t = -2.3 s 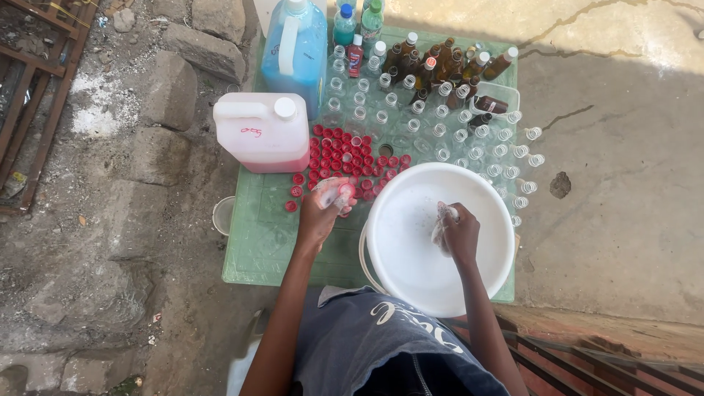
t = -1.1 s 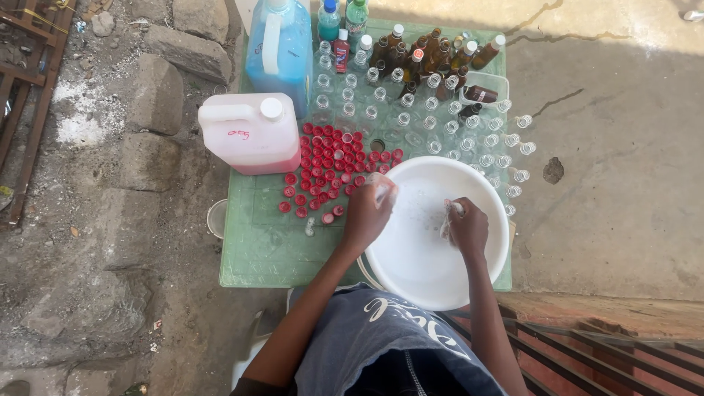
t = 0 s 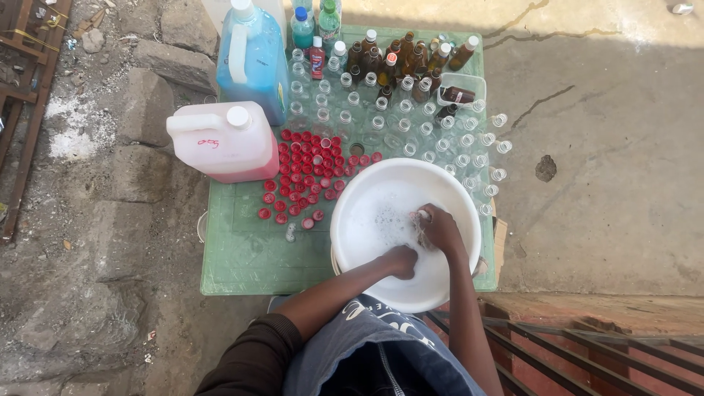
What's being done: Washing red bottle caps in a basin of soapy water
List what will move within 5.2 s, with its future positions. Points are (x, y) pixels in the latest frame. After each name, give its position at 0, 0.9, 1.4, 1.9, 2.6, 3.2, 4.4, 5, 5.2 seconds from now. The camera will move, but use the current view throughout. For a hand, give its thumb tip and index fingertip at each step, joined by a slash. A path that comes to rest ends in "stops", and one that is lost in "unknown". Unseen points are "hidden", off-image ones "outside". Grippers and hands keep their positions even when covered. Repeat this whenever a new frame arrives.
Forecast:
soapy grey scrubbing cloth: (421, 223) (408, 219) (407, 199) (399, 202) (395, 212) (399, 201) (395, 197) (383, 214) (387, 212)
red bottle cap: hidden (386, 223) (390, 211) (383, 210) (374, 208) (385, 207) (385, 215) hidden hidden
left hand: (411, 268)/(409, 266) (374, 222)/(366, 216) (391, 215)/(374, 208) (391, 224)/(384, 217) (378, 207)/(364, 203) (385, 218)/(394, 201) (384, 208)/(384, 203) (368, 212)/(368, 209) (379, 209)/(381, 203)
right hand: (417, 219)/(414, 214) (411, 206)/(416, 203) (407, 198)/(413, 197) (396, 199)/(402, 201) (398, 201)/(403, 189) (395, 203)/(398, 199) (395, 204)/(400, 193) (381, 222)/(389, 202) (384, 220)/(395, 207)

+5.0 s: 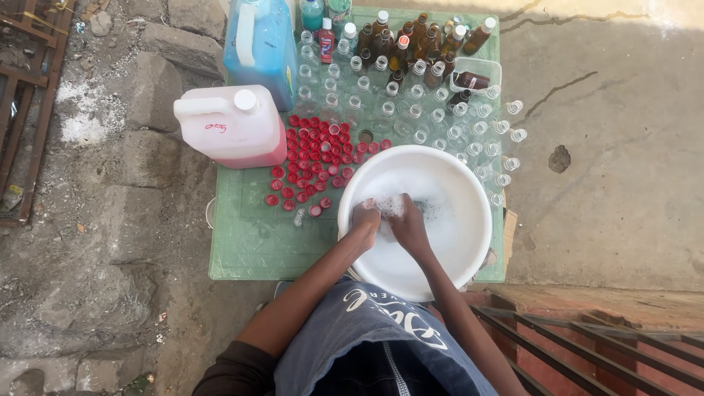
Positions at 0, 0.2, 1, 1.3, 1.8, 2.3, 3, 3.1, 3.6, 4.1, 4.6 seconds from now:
soapy grey scrubbing cloth: (392, 206) (396, 204) (397, 199) (405, 196) (413, 196) (406, 197) (421, 208) (419, 211) (418, 211) (419, 212) (411, 211)
red bottle cap: hidden hidden hidden (397, 218) (403, 219) (394, 213) (396, 211) (386, 204) (306, 185) hidden hidden
left hand: (376, 203)/(376, 199) (388, 200)/(390, 194) (397, 221)/(396, 214) (403, 226)/(402, 213) (410, 229)/(405, 202) (399, 217)/(402, 209) (396, 216)/(400, 205) (393, 207)/(393, 199) (312, 188)/(300, 179) (342, 203)/(335, 183) (327, 208)/(320, 195)
right hand: (390, 214)/(398, 193) (393, 211)/(404, 198) (391, 199)/(401, 193) (404, 191)/(409, 198) (411, 185)/(414, 200) (399, 188)/(407, 200) (414, 194)/(420, 206) (414, 195)/(419, 205) (414, 191)/(419, 201) (415, 193)/(419, 204) (405, 192)/(410, 202)

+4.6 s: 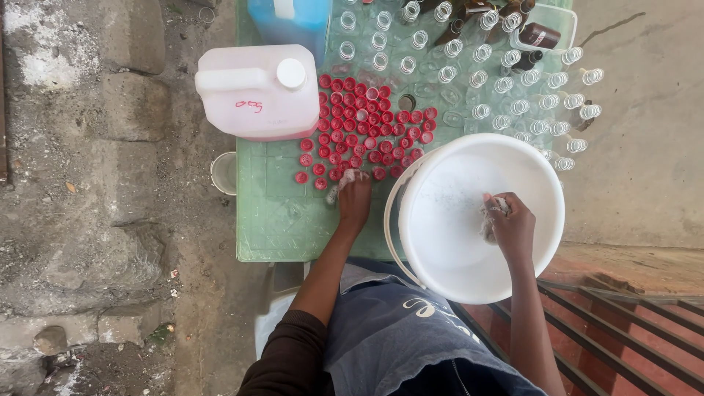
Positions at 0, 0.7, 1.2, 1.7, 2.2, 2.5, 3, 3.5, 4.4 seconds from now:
soapy grey scrubbing cloth: (492, 218) (503, 216) hidden hidden hidden hidden hidden hidden (502, 198)
left hand: (369, 190)/(363, 177) (380, 162)/(375, 161) (444, 225)/(441, 214) (436, 230)/(434, 223) (433, 244)/(429, 241) (430, 241)/(424, 240) (419, 221)/(417, 222) (435, 222)/(430, 225) (471, 223)/(464, 228)
right hand: (487, 195)/(489, 206) (501, 204)/(502, 200) (456, 244)/(455, 239) (490, 242)/(484, 240) (494, 225)/(488, 226) (470, 217)/(466, 220) (452, 225)/(445, 225) (462, 227)/(452, 228) (487, 193)/(492, 194)

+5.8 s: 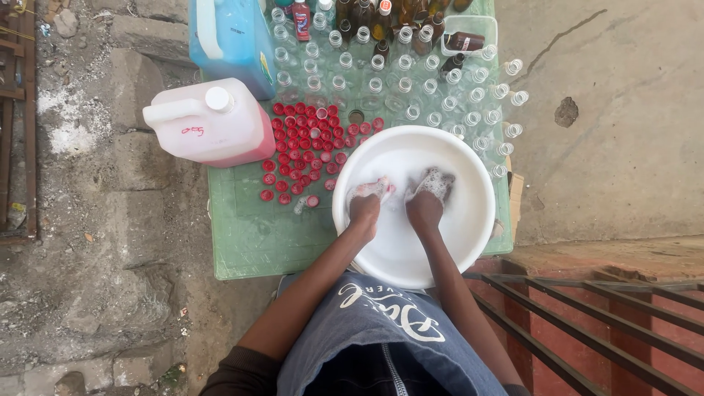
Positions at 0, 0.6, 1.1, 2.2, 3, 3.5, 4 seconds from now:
soapy grey scrubbing cloth: (433, 185) (413, 181) (413, 189) (395, 192) (400, 192) (414, 204) (409, 191)
left hand: (386, 187)/(375, 185) (396, 189)/(386, 182) (390, 181)/(384, 188) (374, 185)/(375, 183) (388, 185)/(389, 181) (400, 187)/(404, 176) (381, 193)/(370, 186)
right hand: (406, 177)/(415, 181) (400, 165)/(403, 179) (409, 184)/(420, 171) (387, 193)/(392, 175) (391, 201)/(398, 182) (415, 190)/(411, 187) (401, 199)/(409, 192)

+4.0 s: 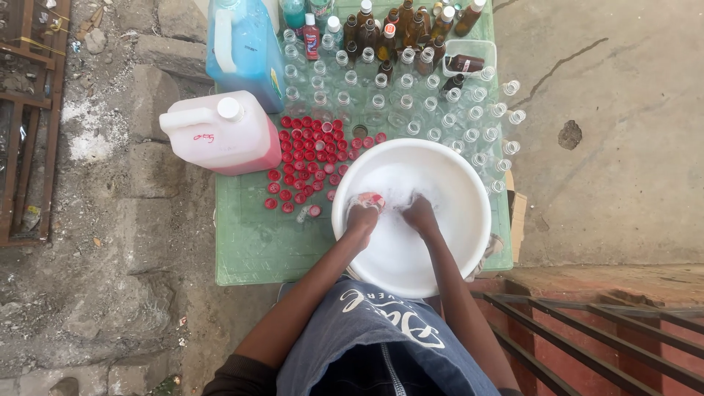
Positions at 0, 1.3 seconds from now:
soapy grey scrubbing cloth: (409, 201) (392, 202)
right hand: (401, 209)/(409, 203) (382, 193)/(388, 199)

